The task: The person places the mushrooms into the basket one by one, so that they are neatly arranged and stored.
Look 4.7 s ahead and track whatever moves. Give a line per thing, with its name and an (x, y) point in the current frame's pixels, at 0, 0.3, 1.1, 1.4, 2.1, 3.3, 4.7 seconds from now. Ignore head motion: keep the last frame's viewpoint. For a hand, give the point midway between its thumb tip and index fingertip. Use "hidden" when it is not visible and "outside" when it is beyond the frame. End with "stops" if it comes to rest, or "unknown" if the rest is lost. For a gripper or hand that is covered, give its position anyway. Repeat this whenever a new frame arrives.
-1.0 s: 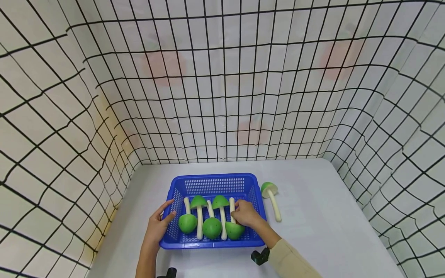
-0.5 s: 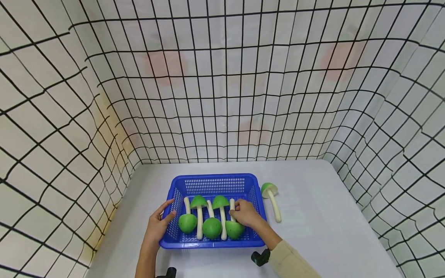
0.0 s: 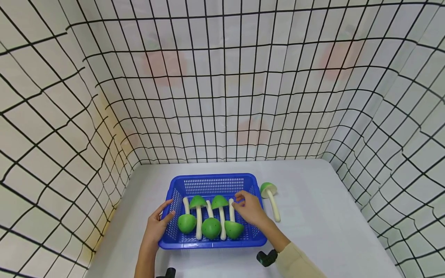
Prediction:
right hand: (236, 200) (241, 196) (259, 191) (266, 191) (278, 197) (274, 204) (280, 198)

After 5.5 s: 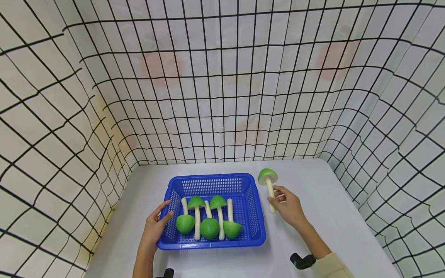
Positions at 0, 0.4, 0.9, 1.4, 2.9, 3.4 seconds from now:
green-capped toy mushroom with white stem: (269, 186) (265, 185) (256, 183) (245, 187) (235, 202) (236, 202)
right hand: (273, 192) (268, 192) (260, 190) (249, 194) (239, 205) (239, 208)

